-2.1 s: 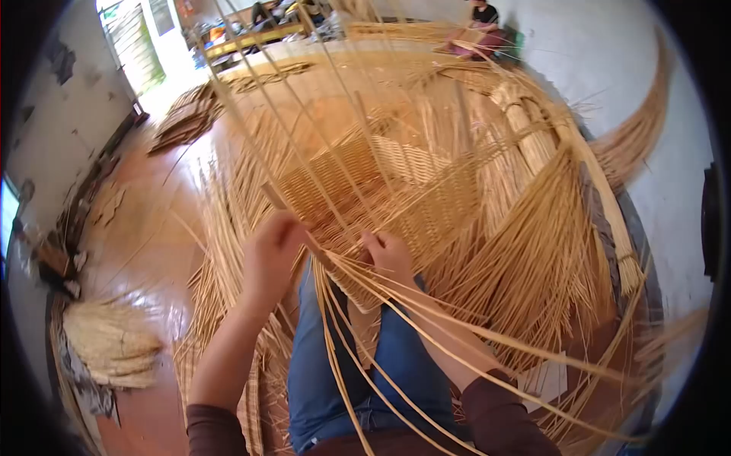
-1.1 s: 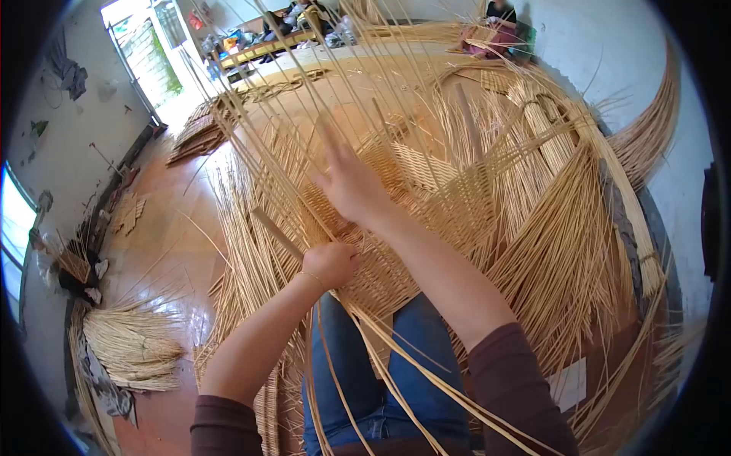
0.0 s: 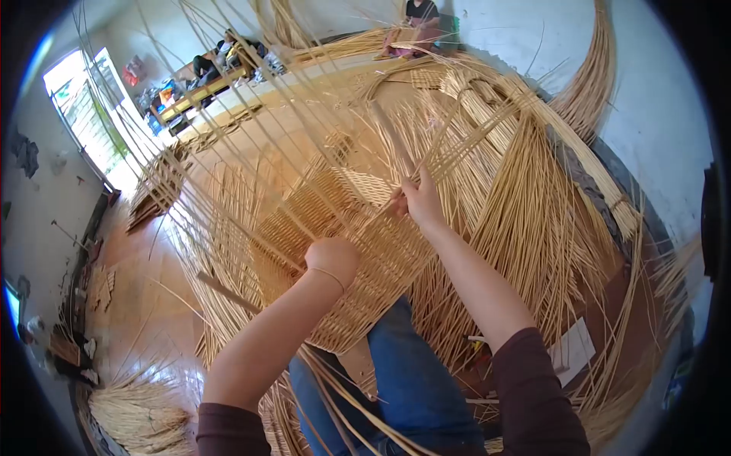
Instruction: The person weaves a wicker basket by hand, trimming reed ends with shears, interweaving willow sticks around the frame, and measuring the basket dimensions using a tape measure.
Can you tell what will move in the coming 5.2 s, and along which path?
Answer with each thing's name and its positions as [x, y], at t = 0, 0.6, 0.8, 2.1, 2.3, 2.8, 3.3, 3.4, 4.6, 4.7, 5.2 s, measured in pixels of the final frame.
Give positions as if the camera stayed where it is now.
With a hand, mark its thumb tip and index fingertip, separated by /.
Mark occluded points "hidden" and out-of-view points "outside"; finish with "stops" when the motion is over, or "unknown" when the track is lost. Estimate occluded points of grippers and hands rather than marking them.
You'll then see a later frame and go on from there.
rectangular wicker basket with loose weaving strands: [340, 251] [350, 242] [355, 247] [317, 261] [322, 251] [323, 250] [331, 246] [334, 247] [334, 263] [338, 262] [346, 261]
left hand: [353, 249]/[347, 249] [377, 204]/[373, 215] [379, 211]/[376, 218] [349, 311]/[350, 280] [359, 305]/[353, 280] [342, 304]/[323, 279] [333, 304]/[306, 276] [331, 302]/[305, 276] [307, 295]/[311, 283] [309, 294]/[314, 288] [327, 286]/[320, 291]
right hand: [404, 176]/[413, 160] [376, 136]/[370, 121] [426, 157]/[430, 156] [385, 322]/[383, 316] [393, 305]/[386, 299] [369, 255]/[373, 257] [322, 226]/[313, 209] [385, 224]/[378, 221] [334, 331]/[325, 319] [348, 303]/[349, 292] [329, 254]/[324, 235]

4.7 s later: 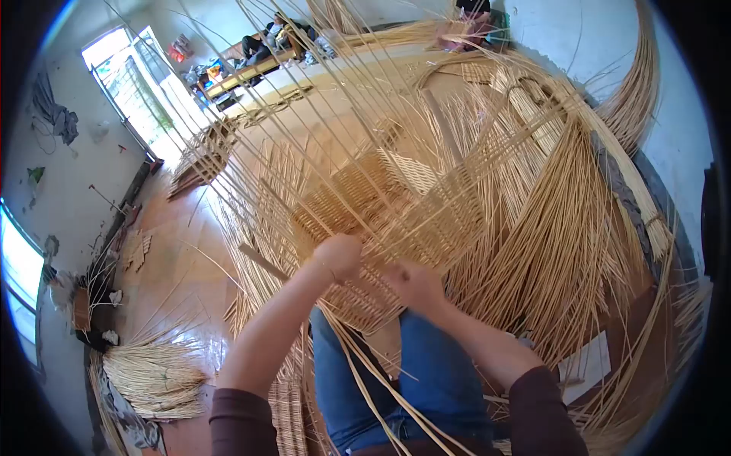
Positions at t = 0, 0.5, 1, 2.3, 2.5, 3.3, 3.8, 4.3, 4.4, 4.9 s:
rectangular wicker basket with loose weaving strands: [384, 234] [392, 232] [392, 234] [400, 222] [400, 226] [375, 231] [346, 241] [344, 251] [345, 252] [354, 245]
left hand: [352, 261]/[357, 257] [371, 255]/[363, 259] [372, 252]/[371, 244] [442, 179]/[433, 181] [440, 175]/[434, 179] [308, 312]/[308, 305] [378, 298]/[355, 273] [461, 373]/[468, 362] [456, 313]/[461, 293] [318, 324]/[317, 325]
right hand: [388, 273]/[391, 263] [377, 221]/[375, 203] [426, 177]/[429, 152] [470, 143]/[471, 127] [448, 136]/[436, 117] [353, 315]/[345, 293] [367, 248]/[365, 242] [379, 267]/[370, 252] [385, 259]/[379, 235] [419, 228]/[404, 218]

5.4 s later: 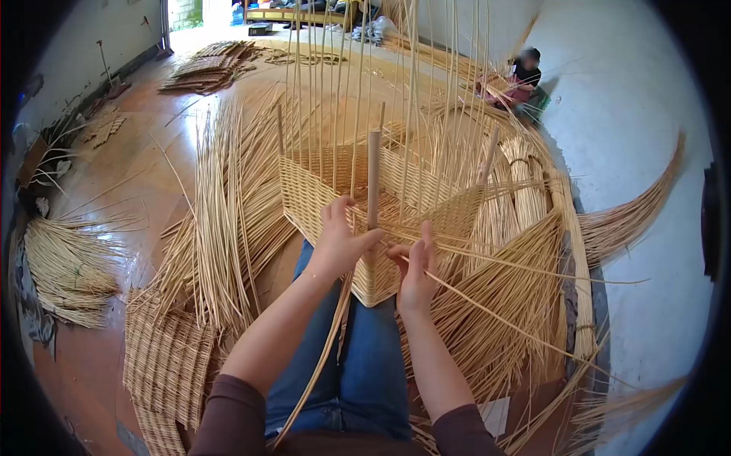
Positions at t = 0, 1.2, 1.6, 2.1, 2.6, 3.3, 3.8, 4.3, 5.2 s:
rectangular wicker basket with loose weaving strands: [375, 214] [381, 202] [382, 204] [383, 205] [381, 202] [390, 201] [386, 205] [385, 196] [392, 190]
left hand: [373, 229]/[347, 207] [354, 223]/[354, 215] [354, 227]/[357, 211] [354, 226]/[362, 225] [372, 247]/[373, 243] [370, 256]/[368, 247] [373, 257]/[373, 245] [363, 265]/[374, 247] [335, 272]/[333, 259]
right hand: [422, 242]/[425, 224] [415, 243]/[421, 222] [413, 246]/[419, 227] [410, 248]/[423, 227] [408, 248]/[423, 228] [410, 265]/[399, 254] [394, 270]/[389, 271] [349, 262]/[370, 271] [364, 254]/[379, 225]

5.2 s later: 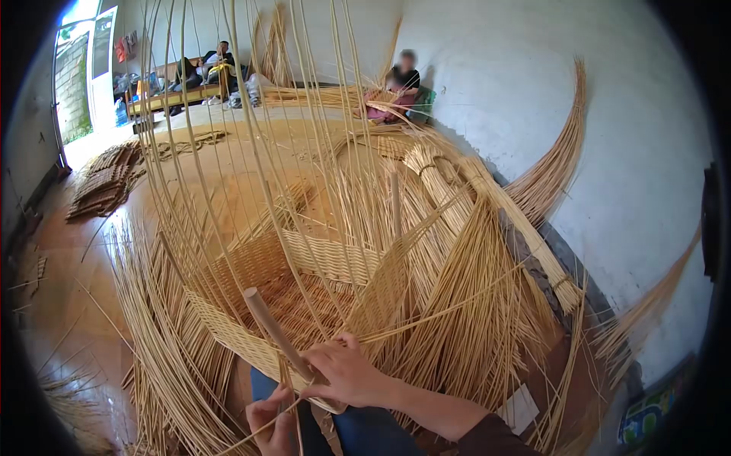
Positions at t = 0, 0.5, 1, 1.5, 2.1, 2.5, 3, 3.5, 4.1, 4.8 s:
rectangular wicker basket with loose weaving strands: [299, 308] [306, 304] [305, 318] [315, 315] [318, 311] [314, 319] [313, 354] [326, 338] [329, 336] [335, 338]
left hand: [285, 412]/[276, 402] [270, 367]/[253, 357] [304, 370]/[294, 338] [288, 367]/[284, 344] [278, 361]/[284, 341] [278, 354]/[284, 365] [238, 375]/[235, 379] [297, 379]/[286, 376] [286, 372]/[281, 372] [323, 330]/[315, 328]
right hand: [302, 392]/[303, 355] [297, 380]/[305, 359] [297, 380]/[299, 369] [285, 384]/[289, 373] [305, 352]/[301, 319] [357, 375]/[346, 371] [339, 351]/[325, 361] [358, 330]/[353, 330] [267, 321]/[255, 280] [366, 288]/[366, 264]

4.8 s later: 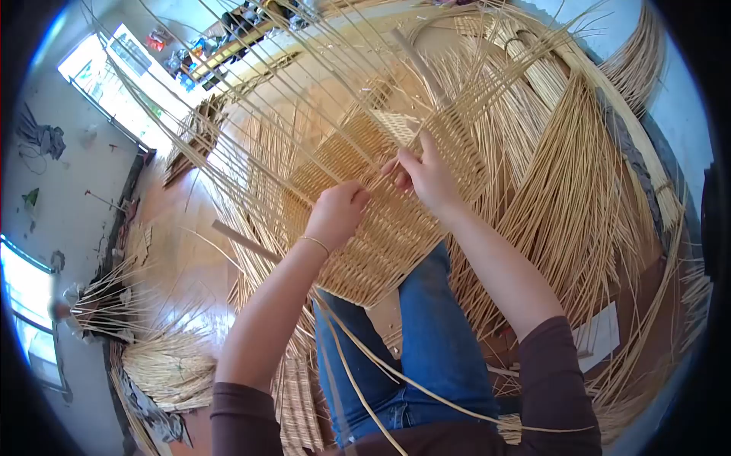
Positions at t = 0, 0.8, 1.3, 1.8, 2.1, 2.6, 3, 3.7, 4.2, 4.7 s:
rectangular wicker basket with loose weaving strands: [377, 203] [384, 197] [374, 192] [369, 202] [364, 205] [352, 217] [336, 223] [345, 223] [347, 222] [351, 218]
left hand: [364, 195]/[360, 194] [406, 153]/[402, 157] [406, 160]/[400, 158] [288, 283]/[275, 294] [306, 283]/[308, 287] [303, 283]/[309, 287] [300, 294]/[285, 269] [311, 281]/[304, 278] [311, 273]/[307, 266] [319, 247]/[326, 236]
right hand: [401, 144]/[405, 120] [435, 113]/[441, 95] [450, 100]/[458, 91] [409, 208]/[421, 209] [358, 273]/[368, 262] [309, 341]/[297, 321] [327, 347]/[320, 339] [378, 241]/[379, 244] [258, 208]/[236, 179] [360, 175]/[357, 142]

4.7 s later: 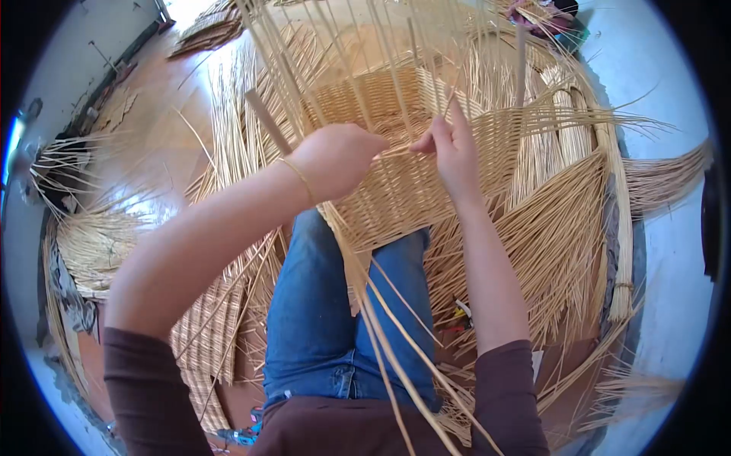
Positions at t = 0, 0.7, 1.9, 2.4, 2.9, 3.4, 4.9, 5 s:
rectangular wicker basket with loose weaving strands: [405, 154] [426, 155] [430, 150] [406, 145] [370, 152] [363, 147] [407, 130] [411, 131]
left hand: [357, 166]/[367, 159] [399, 152]/[400, 144] [494, 113]/[489, 111] [309, 171]/[307, 159] [336, 209]/[327, 211] [357, 230]/[344, 221] [355, 167]/[370, 147] [351, 164]/[367, 152]
right hand: [438, 119]/[447, 89] [485, 110]/[491, 90] [521, 94]/[522, 59] [372, 220]/[372, 195] [390, 236]/[388, 217] [347, 239]/[355, 241] [353, 193]/[360, 174] [373, 185]/[397, 154]

